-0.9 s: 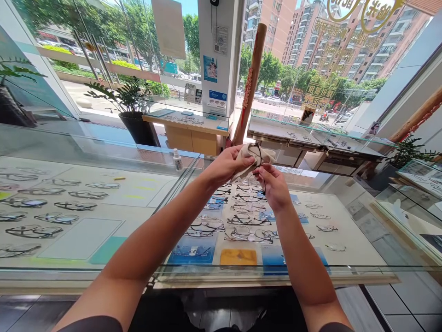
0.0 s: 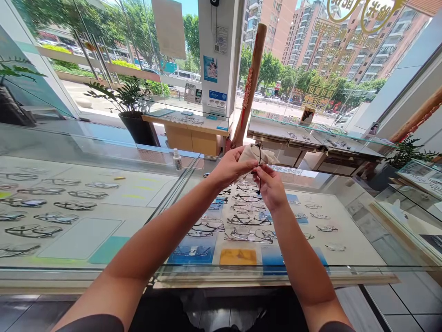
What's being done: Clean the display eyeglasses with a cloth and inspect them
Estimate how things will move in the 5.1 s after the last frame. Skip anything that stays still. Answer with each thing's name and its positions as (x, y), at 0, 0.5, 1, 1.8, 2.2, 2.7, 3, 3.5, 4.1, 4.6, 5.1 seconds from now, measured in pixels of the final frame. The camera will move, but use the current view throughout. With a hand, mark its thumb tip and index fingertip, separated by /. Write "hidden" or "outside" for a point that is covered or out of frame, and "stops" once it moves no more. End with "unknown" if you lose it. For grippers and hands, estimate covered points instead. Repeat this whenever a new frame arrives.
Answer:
beige cleaning cloth: (251, 156) (248, 159) (250, 163) (247, 160) (242, 155) (264, 155) (242, 152) (246, 160) (239, 157) (177, 167) (165, 187)
left hand: (262, 164)/(259, 156) (255, 149)/(254, 156) (261, 159)/(259, 161) (256, 151)/(252, 157) (246, 141)/(244, 147) (256, 167)/(269, 162) (241, 141)/(243, 145) (249, 142)/(249, 152) (241, 140)/(245, 146) (194, 158)/(196, 159) (176, 177)/(169, 173)
right hand: (257, 168)/(257, 168) (253, 170)/(254, 169) (257, 168)/(258, 166) (255, 169)/(257, 169) (263, 165)/(262, 168) (263, 164)/(264, 165) (270, 163)/(268, 166) (262, 165)/(261, 168) (263, 165)/(262, 169) (262, 166)/(261, 169) (259, 168)/(259, 172)

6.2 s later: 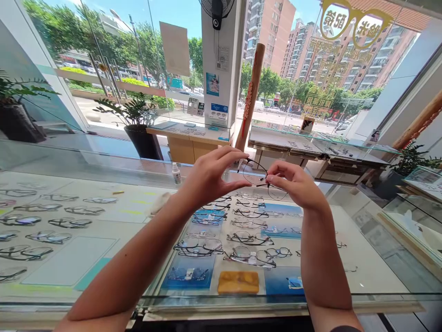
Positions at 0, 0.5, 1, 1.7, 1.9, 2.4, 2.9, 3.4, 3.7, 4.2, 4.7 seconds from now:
round thin-rimmed eyeglasses: (264, 179) (262, 174) (253, 155) stops
left hand: (252, 186)/(251, 159) (252, 185)/(249, 160) (241, 167)/(228, 143) (239, 158)/(223, 138) (238, 157)/(224, 139) (239, 157)/(225, 140) (239, 156)/(224, 139) (240, 157)/(225, 139) (240, 158)/(226, 139) stops
right hand: (265, 177)/(269, 182) (265, 174)/(267, 179) (265, 174)/(275, 150) (264, 162)/(276, 149) (264, 160)/(276, 147) (265, 160)/(277, 150) (265, 162)/(275, 152) (264, 163)/(276, 153) (264, 164)/(277, 153) (263, 163)/(277, 154) (261, 167)/(277, 157)

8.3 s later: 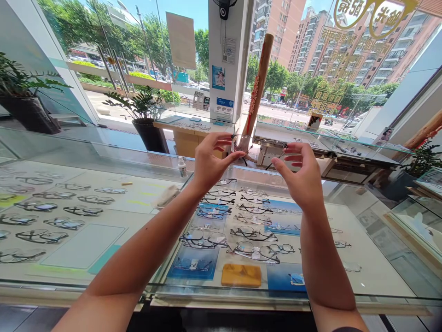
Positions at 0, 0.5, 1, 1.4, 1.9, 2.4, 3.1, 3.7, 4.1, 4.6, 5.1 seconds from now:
round thin-rimmed eyeglasses: (259, 148) (259, 148) (259, 148) (258, 148) (256, 148) (255, 148) (259, 149) (259, 150) (260, 150) (261, 162) (262, 164)
left hand: (247, 155)/(233, 137) (245, 154)/(234, 138) (246, 153)/(233, 138) (245, 155)/(233, 137) (247, 155)/(230, 136) (247, 154)/(231, 134) (245, 156)/(231, 136) (244, 157)/(234, 137) (246, 158)/(236, 134) (253, 170)/(252, 147) (255, 173)/(251, 148)
right hand: (274, 159)/(286, 148) (274, 158)/(286, 148) (275, 158)/(286, 148) (274, 159)/(285, 148) (273, 159)/(284, 146) (274, 156)/(282, 146) (290, 148)/(288, 149) (290, 150)/(290, 150) (295, 149)/(292, 147) (269, 164)/(268, 166) (269, 164)/(268, 168)

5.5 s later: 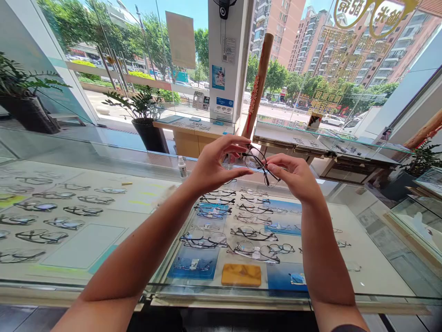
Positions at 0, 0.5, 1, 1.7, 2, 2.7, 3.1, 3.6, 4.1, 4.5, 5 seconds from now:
round thin-rimmed eyeglasses: (262, 164) (261, 163) (255, 158) (214, 204) (210, 217) (210, 224) stops
dark thin-framed eyeglasses: (212, 211) (212, 211) (212, 211) (212, 211) (212, 211) (212, 211) (217, 209) (224, 201) (261, 150) (264, 154) (256, 151)
left hand: (256, 176)/(251, 145) (252, 165)/(247, 131) (262, 164)/(257, 169) (212, 203)/(211, 204) (209, 215)/(209, 217) (210, 220)/(208, 221) (215, 209)/(213, 209) (224, 200)/(219, 203) (260, 149)/(256, 153) (261, 159)/(255, 161) (255, 154)/(250, 156)
right hand: (267, 165)/(265, 168) (265, 163)/(263, 164) (257, 162)/(252, 162) (270, 184)/(272, 194) (272, 189)/(272, 200) (270, 190)/(272, 201) (270, 190)/(272, 202) (272, 187)/(272, 199) (276, 154)/(273, 169) (263, 169)/(263, 170) (284, 158)/(282, 161)

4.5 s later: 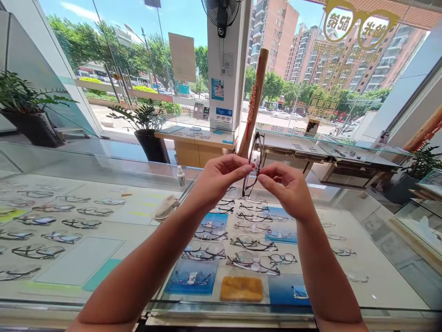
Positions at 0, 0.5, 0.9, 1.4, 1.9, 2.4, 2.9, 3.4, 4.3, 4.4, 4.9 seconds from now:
dark thin-framed eyeglasses: (254, 165) (248, 162) (248, 165) (249, 167) (236, 154) (237, 153) (252, 169) (260, 167) (264, 166) (264, 166) (256, 172)
small spray bottle: (181, 177) (181, 177) (181, 177) (181, 177) (181, 177) (181, 177) (181, 177) (174, 151) (196, 166) (206, 165) (229, 169)
left hand: (255, 168)/(250, 170) (250, 164)/(246, 165) (250, 168)/(244, 168) (251, 170)/(245, 170) (240, 154)/(233, 157) (240, 154)/(234, 155) (257, 172)/(251, 176) (191, 158)/(177, 146) (205, 158)/(200, 166) (208, 146)/(209, 164) (229, 142)/(238, 172)
right hand: (258, 178)/(258, 179) (279, 166)/(277, 170) (293, 158)/(290, 160) (256, 178)/(245, 170) (259, 175)/(255, 168) (257, 174)/(255, 169) (247, 180)/(245, 175) (256, 173)/(253, 169) (261, 168)/(254, 173) (262, 168)/(254, 173) (255, 171)/(246, 181)

